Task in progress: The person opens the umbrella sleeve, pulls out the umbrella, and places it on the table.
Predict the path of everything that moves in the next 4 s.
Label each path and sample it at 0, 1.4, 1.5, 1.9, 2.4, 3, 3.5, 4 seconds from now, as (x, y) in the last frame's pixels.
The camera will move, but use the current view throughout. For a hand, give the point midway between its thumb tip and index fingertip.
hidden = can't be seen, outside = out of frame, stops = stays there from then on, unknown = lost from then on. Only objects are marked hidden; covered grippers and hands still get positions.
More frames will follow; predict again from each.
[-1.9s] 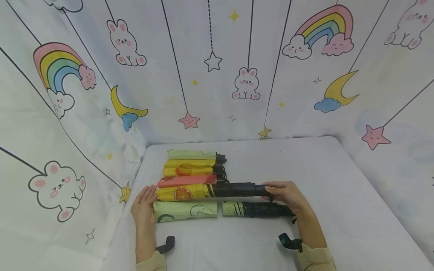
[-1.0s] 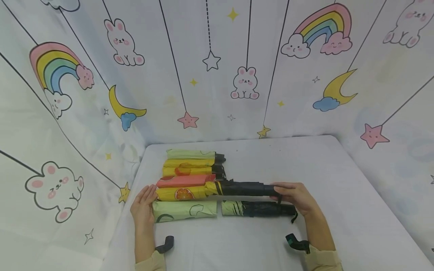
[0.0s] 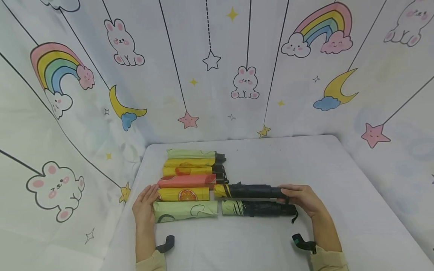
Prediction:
left hand: (153, 189) (153, 189) (153, 189) (153, 189) (154, 188) (150, 184) (153, 179) (155, 178)
right hand: (282, 191) (283, 190) (282, 190) (280, 191) (280, 184) (266, 175) (252, 173) (237, 174)

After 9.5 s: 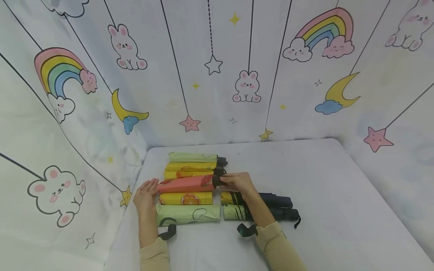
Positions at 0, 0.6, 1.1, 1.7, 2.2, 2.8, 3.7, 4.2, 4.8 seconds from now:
black and pink folded umbrella: (218, 181) (218, 181) (219, 180) (220, 180) (222, 181) (225, 182) (228, 181) (230, 181) (232, 181)
right hand: (222, 177) (225, 177) (228, 177) (230, 176) (234, 177) (238, 177) (244, 177) (247, 178) (252, 178)

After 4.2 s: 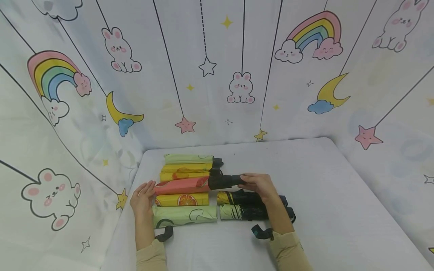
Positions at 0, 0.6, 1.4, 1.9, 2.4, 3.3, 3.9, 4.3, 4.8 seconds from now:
black and pink folded umbrella: (226, 181) (228, 181) (230, 181) (233, 180) (235, 181) (239, 181) (242, 181) (243, 181) (246, 181)
right hand: (242, 177) (247, 177) (251, 177) (255, 176) (260, 176) (267, 178) (273, 179) (276, 179) (280, 180)

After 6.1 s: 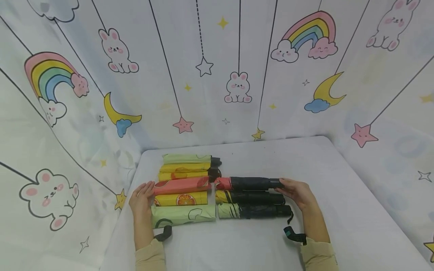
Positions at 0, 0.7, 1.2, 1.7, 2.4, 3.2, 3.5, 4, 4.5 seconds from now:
black and pink folded umbrella: (250, 184) (248, 185) (248, 186) (249, 187) (238, 189) stops
left hand: (149, 187) (149, 186) (149, 187) (150, 186) (149, 183) (154, 173) (155, 170) (160, 168) (160, 172)
right hand: (281, 182) (280, 182) (283, 181) (285, 179) (273, 173) (238, 165) (231, 165) (221, 167) (220, 173)

